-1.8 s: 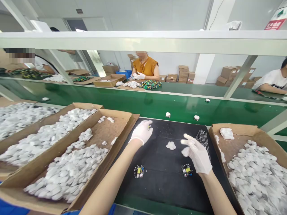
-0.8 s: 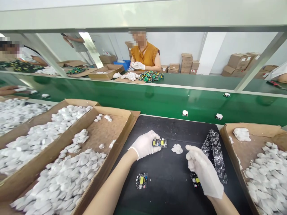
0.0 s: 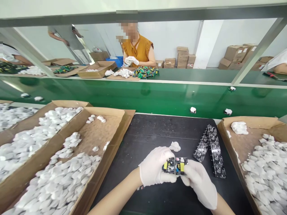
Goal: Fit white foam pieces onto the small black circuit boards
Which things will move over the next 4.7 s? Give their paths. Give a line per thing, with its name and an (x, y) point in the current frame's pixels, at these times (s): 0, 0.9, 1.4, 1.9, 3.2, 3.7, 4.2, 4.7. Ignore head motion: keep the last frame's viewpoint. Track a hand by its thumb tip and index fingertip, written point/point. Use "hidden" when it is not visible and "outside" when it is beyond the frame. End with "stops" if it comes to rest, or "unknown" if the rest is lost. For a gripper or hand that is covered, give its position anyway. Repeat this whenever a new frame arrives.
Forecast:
small black circuit board with yellow transformer: (181, 166) (177, 170) (181, 174) (174, 160) (177, 170) (177, 170) (180, 170) (178, 174)
small black circuit board with yellow transformer: (169, 166) (165, 166) (168, 168) (164, 160) (164, 173) (165, 172) (168, 175) (167, 177)
left hand: (174, 180)/(172, 166) (173, 182)/(177, 165) (177, 186)/(183, 160) (175, 169)/(172, 153) (183, 186)/(178, 164) (183, 180)/(180, 163) (183, 180)/(182, 164) (184, 183)/(182, 166)
right hand: (183, 162)/(185, 180) (178, 160)/(176, 183) (180, 158)/(179, 186) (189, 153)/(184, 143) (180, 166)/(172, 164) (182, 162)/(172, 160) (176, 169)/(172, 166) (176, 165)/(174, 170)

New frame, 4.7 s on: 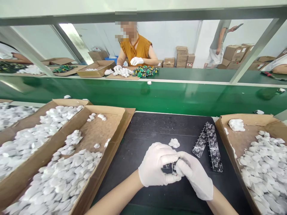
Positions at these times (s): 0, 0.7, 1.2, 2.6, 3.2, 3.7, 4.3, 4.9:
left hand: (183, 175)/(181, 159) (185, 174)/(180, 159) (180, 168)/(184, 151) (180, 186)/(183, 149) (177, 173)/(180, 150) (180, 172)/(185, 153) (182, 173)/(187, 153) (183, 182)/(186, 152)
right hand: (175, 158)/(174, 164) (173, 163)/(174, 165) (177, 157)/(178, 164) (177, 168)/(178, 176) (176, 163)/(172, 169) (176, 159)/(176, 169) (175, 160)/(175, 172) (178, 159)/(175, 159)

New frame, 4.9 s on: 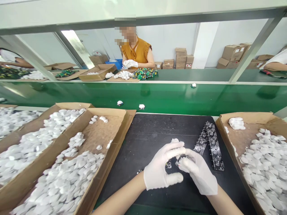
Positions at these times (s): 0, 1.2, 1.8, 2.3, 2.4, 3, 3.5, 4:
small black circuit board with yellow transformer: (180, 161) (180, 165) (170, 161) (178, 165) (179, 163) (177, 161) (176, 162) (175, 164)
white foam piece: (183, 164) (181, 165) (176, 162) (176, 168) (177, 168) (174, 166) (173, 170) (171, 171)
left hand: (184, 180)/(186, 150) (183, 176)/(184, 157) (182, 173)/(182, 153) (178, 187)/(183, 160) (178, 186)/(184, 155) (179, 167)/(184, 164) (174, 164)/(183, 165) (171, 165)/(179, 166)
right hand: (179, 157)/(176, 158) (174, 169)/(177, 168) (174, 163)/(172, 167) (181, 163)/(173, 178) (176, 165)/(176, 176) (170, 167)/(173, 166) (171, 167)/(174, 173) (169, 169)/(173, 171)

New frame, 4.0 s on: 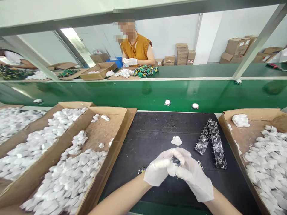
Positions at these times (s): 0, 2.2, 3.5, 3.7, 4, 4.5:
white foam piece: (172, 169) (176, 159) (174, 170) (174, 165) (174, 155) (178, 109)
left hand: (172, 164)/(181, 164) (184, 173)/(184, 148) (183, 193)/(186, 158) (185, 175)/(185, 154) (181, 165)/(177, 136) (163, 138)/(166, 130)
right hand: (170, 167)/(174, 170) (181, 157)/(172, 165) (177, 165)/(175, 177) (178, 160)/(174, 172) (174, 151)/(172, 158) (178, 109)/(180, 110)

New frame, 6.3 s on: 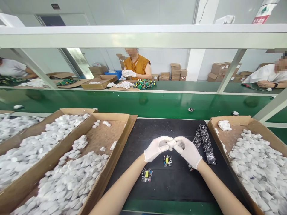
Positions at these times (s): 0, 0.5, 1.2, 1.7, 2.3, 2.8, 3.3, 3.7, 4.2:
small white foam scrap: hidden hidden hidden hidden hidden hidden (178, 142) (175, 137) (175, 137)
left hand: (172, 148)/(173, 140) (174, 149)/(173, 145) (172, 144)/(172, 144) (173, 143)/(170, 142) (174, 145)/(170, 144) (174, 145)/(169, 144) (169, 139)/(165, 140) (170, 139)/(168, 135) (175, 144)/(170, 142)
right hand: (176, 146)/(173, 141) (173, 149)/(174, 149) (176, 142)/(175, 146) (182, 140)/(177, 139) (174, 144)/(174, 149) (171, 149)/(173, 153) (178, 141)/(177, 146) (177, 144)/(175, 141) (174, 148)/(174, 149)

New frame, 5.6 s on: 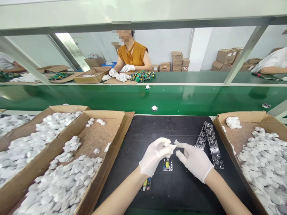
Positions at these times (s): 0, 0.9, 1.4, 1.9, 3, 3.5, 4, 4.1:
lumpy white foam clump: (171, 148) (175, 156) (174, 153) (177, 150) (179, 154) (174, 145) (176, 151) (176, 151)
left hand: (175, 148)/(170, 145) (177, 152)/(175, 151) (176, 153)/(174, 150) (174, 146)/(170, 144) (169, 149)/(171, 140) (174, 153)/(180, 146) (177, 158)/(179, 148) (176, 157)/(179, 149)
right hand: (178, 152)/(175, 147) (177, 150)/(180, 157) (175, 153)/(177, 154) (181, 146)/(176, 149) (184, 148)/(181, 144) unknown

